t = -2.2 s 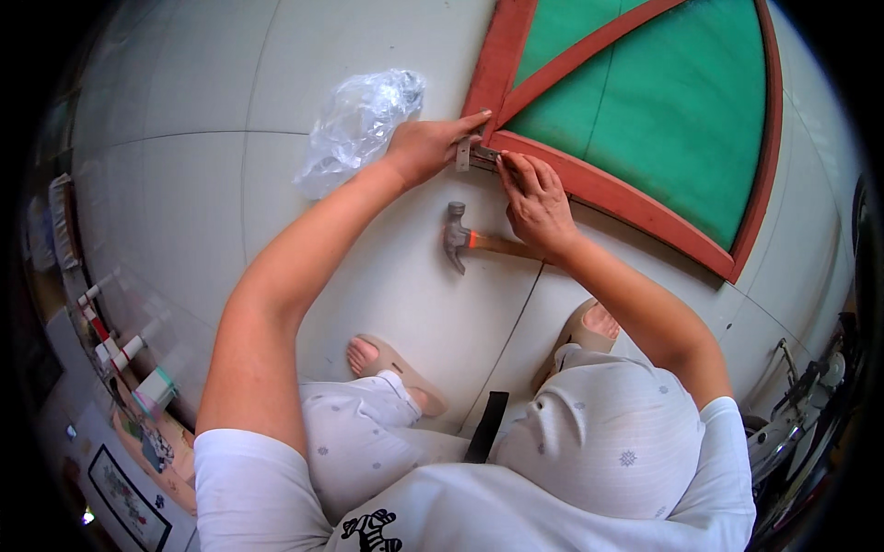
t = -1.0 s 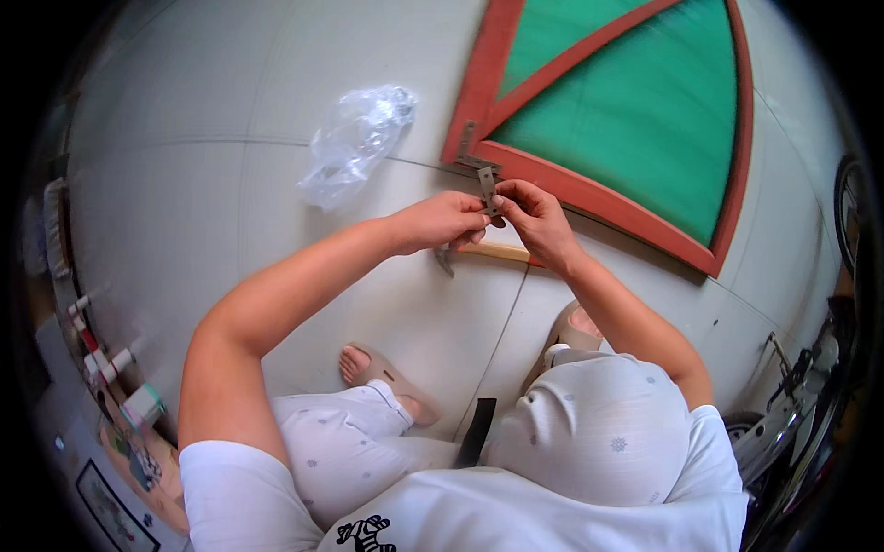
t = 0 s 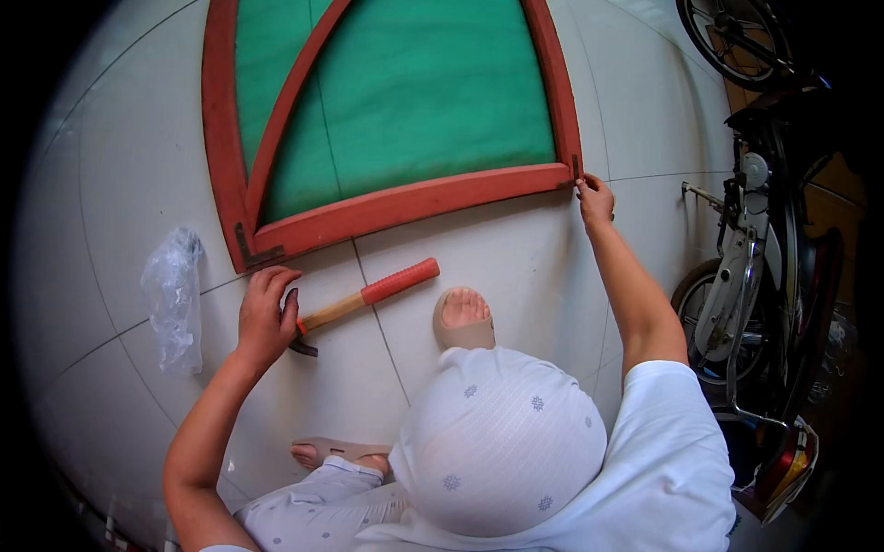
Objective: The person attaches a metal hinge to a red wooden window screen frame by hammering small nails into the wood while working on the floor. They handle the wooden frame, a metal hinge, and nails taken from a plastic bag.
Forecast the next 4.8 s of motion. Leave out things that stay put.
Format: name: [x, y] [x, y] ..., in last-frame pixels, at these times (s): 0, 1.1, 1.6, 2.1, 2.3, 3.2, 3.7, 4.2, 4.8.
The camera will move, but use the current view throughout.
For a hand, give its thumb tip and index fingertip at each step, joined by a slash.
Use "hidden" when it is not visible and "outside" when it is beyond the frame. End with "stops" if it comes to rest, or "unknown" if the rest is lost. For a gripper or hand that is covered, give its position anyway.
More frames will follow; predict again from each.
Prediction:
claw hammer with red grip: [352, 301] [352, 301] [352, 301] [352, 301] [352, 301] [352, 301] [352, 301] [357, 309] [390, 255]
clear plastic bag of nails: [174, 297] [181, 301] [184, 277] [199, 258] [187, 262] [198, 287] stops
small dark nail: hidden hidden hidden hidden hidden [236, 324] [234, 301] [252, 257] [257, 251]
left hand: [292, 296]/[295, 276] [182, 344]/[163, 336] [162, 325]/[153, 312] [209, 302]/[210, 290] [213, 302]/[215, 297] [230, 332]/[227, 323] [237, 310]/[239, 300] [253, 264]/[246, 259] [258, 258]/[253, 254]
right hand: [579, 180]/[580, 175] [383, 175]/[369, 166] [215, 247]/[205, 237] [210, 232]/[201, 216] [208, 245]/[205, 240] [237, 310]/[243, 315] [293, 315]/[294, 313] [388, 311]/[380, 300] [412, 287]/[410, 272]

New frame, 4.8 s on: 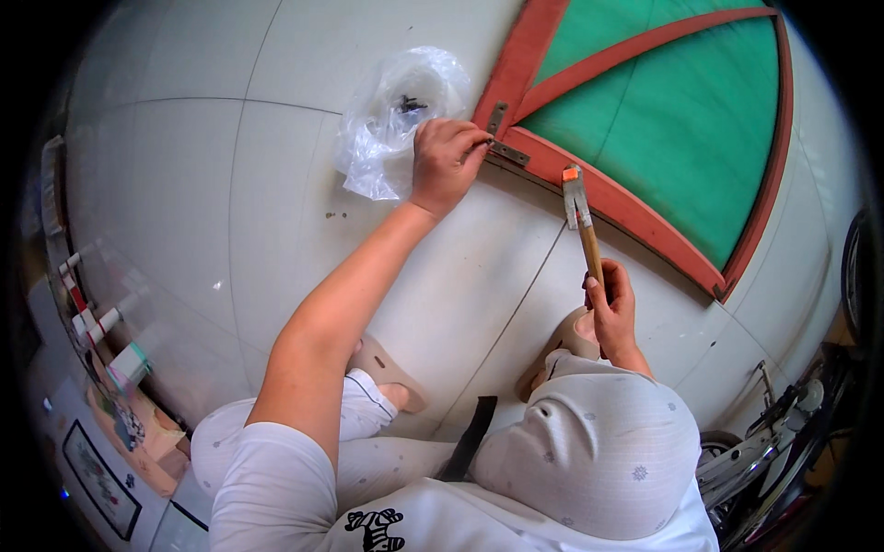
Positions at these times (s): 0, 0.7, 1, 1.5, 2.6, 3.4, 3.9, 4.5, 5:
claw hammer with red grip: [588, 241] [551, 204] [549, 204] [555, 204] [557, 211] [560, 201] [559, 201] [577, 208] [579, 212]
small dark nail: [490, 141] [488, 139] [487, 139] [490, 135] hidden [494, 135] [496, 134] [491, 128] [466, 117]
left hand: [483, 148]/[486, 140] [488, 146]/[487, 140] [488, 147]/[486, 139] [486, 147]/[486, 138] [487, 151]/[485, 144] [489, 146]/[488, 138] [493, 145]/[491, 138] [487, 135]/[485, 130] [464, 121]/[475, 116]
right hand: [589, 281]/[592, 267] [555, 242]/[557, 224] [556, 236]/[558, 218] [556, 241]/[556, 223] [554, 247]/[552, 239] [559, 239]/[558, 221] [561, 243]/[563, 219] [577, 239]/[564, 227] [578, 239]/[564, 227]

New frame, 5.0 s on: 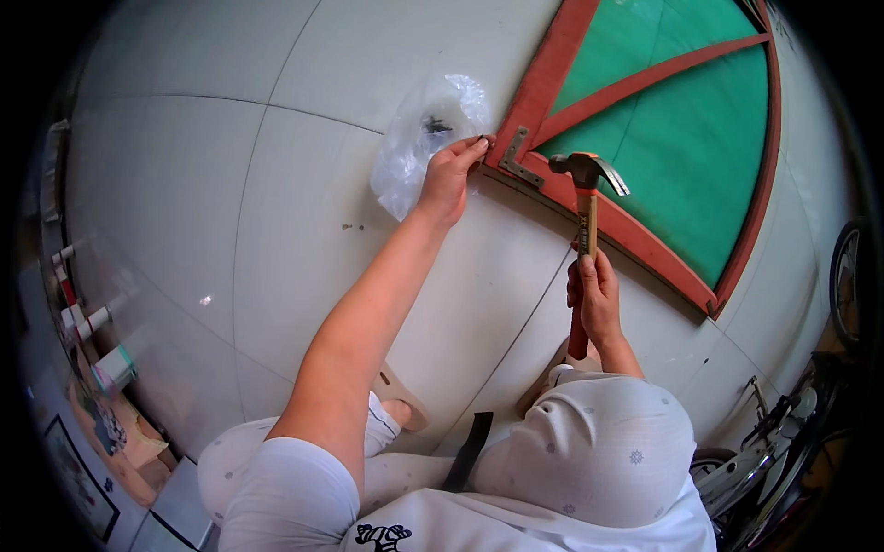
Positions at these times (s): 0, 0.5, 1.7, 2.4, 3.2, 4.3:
claw hammer with red grip: [587, 232] [583, 232] [557, 222] [564, 222] [576, 223] [586, 218]
small dark nail: [488, 141] [514, 158] [508, 158] hidden hidden hidden
left hand: [486, 144]/[495, 140] [508, 168]/[509, 159] [503, 168]/[506, 157] [500, 172]/[498, 145] [495, 157]/[492, 140] [498, 159]/[496, 147]
right hand: [586, 257]/[572, 247] [583, 259]/[569, 249] [563, 255]/[563, 236] [564, 254]/[563, 238] [574, 254]/[571, 240] [583, 248]/[580, 243]

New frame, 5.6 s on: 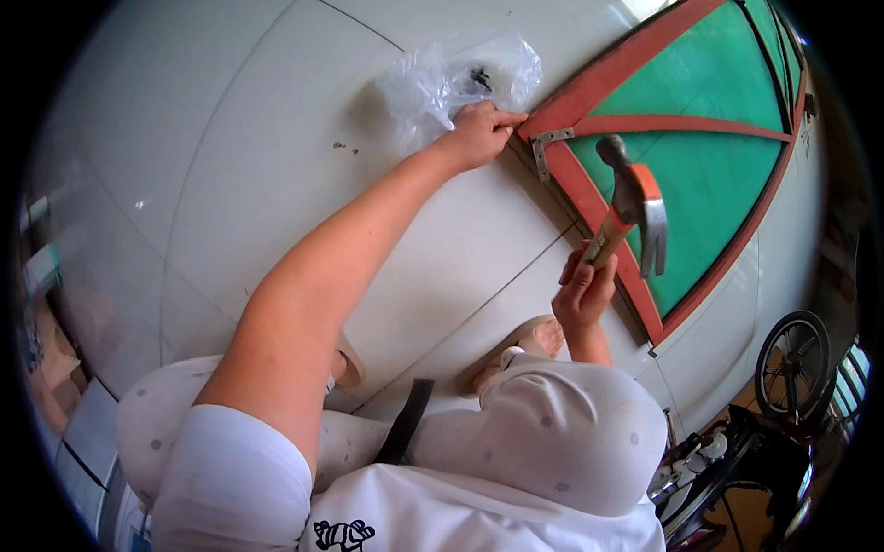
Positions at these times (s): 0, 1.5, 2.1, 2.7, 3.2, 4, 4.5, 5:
claw hammer with red grip: [608, 235] [570, 204] [612, 246] [573, 252] [573, 246] [588, 248] [577, 254] [572, 242]
L-shaped metal bracket: [541, 144] [541, 144] [551, 161] [548, 149] [549, 149] stops
left hand: [509, 132]/[523, 119] [514, 131]/[514, 118] [541, 166]/[550, 147] [540, 134]/[535, 125] [524, 154]/[543, 126] [535, 123]/[509, 130] [524, 137]/[502, 133] [507, 139]/[484, 128]
right hand: [575, 251]/[576, 240] [562, 232]/[564, 229] [601, 266]/[584, 267] [570, 273]/[553, 276] [568, 265]/[551, 267] [569, 272]/[556, 273] [563, 270]/[551, 271] [559, 264]/[548, 262]

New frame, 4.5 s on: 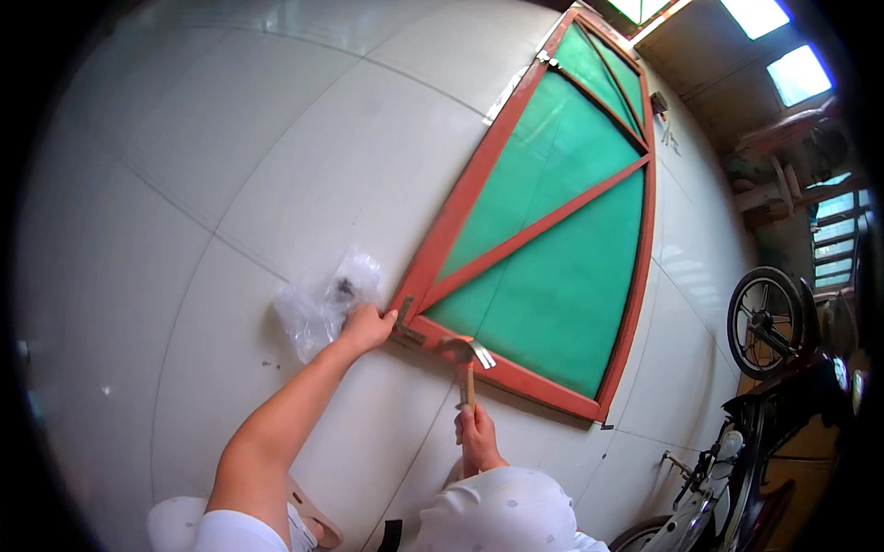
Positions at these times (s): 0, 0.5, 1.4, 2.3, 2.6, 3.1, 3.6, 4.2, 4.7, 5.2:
claw hammer with red grip: [468, 389] [460, 382] [459, 384] [463, 388] [462, 388] [462, 391] [459, 388] [458, 375] [444, 344] [435, 343]
clear plastic bag of nails: [327, 301] [327, 301] [327, 301] [314, 287] [313, 294] stops
small dark nail: hidden hidden hidden hidden [341, 272] [398, 311] [401, 298] [404, 301] [401, 296] [396, 297]
left hand: [390, 315]/[376, 316] [380, 320]/[362, 317] [372, 317]/[361, 315] [327, 284]/[323, 282] [342, 267]/[341, 264] [393, 311]/[392, 306] [397, 294]/[396, 288] [402, 299]/[400, 293] stops
right hand: [461, 407]/[453, 412] [455, 404]/[448, 406] [453, 404]/[446, 408] [462, 405]/[451, 408] [460, 405]/[450, 409] [460, 407]/[450, 410] [459, 406]/[448, 410] [457, 391]/[447, 396] [448, 363]/[444, 371] [441, 366]/[441, 364]

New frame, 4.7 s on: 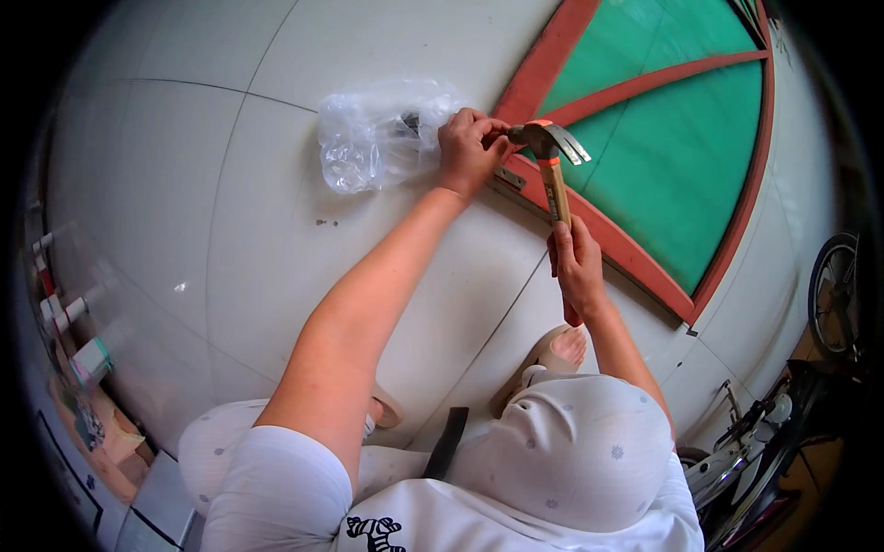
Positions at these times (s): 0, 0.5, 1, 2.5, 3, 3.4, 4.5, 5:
claw hammer with red grip: [557, 200] [546, 197] [565, 210] [593, 202] [552, 176] [592, 182] [559, 174] [560, 178]
left hand: [506, 140]/[503, 133] [508, 140]/[503, 137] [501, 169]/[498, 143] [505, 175]/[501, 146] [502, 174]/[480, 126] [507, 171]/[475, 120] [506, 180]/[479, 129] [514, 223]/[519, 185]
right hand: [560, 225]/[553, 233] [551, 227]/[550, 224] [565, 234]/[553, 237] [564, 220]/[560, 218] [555, 204]/[555, 208] [566, 213]/[568, 195] [559, 207]/[560, 210] [566, 205]/[564, 196]

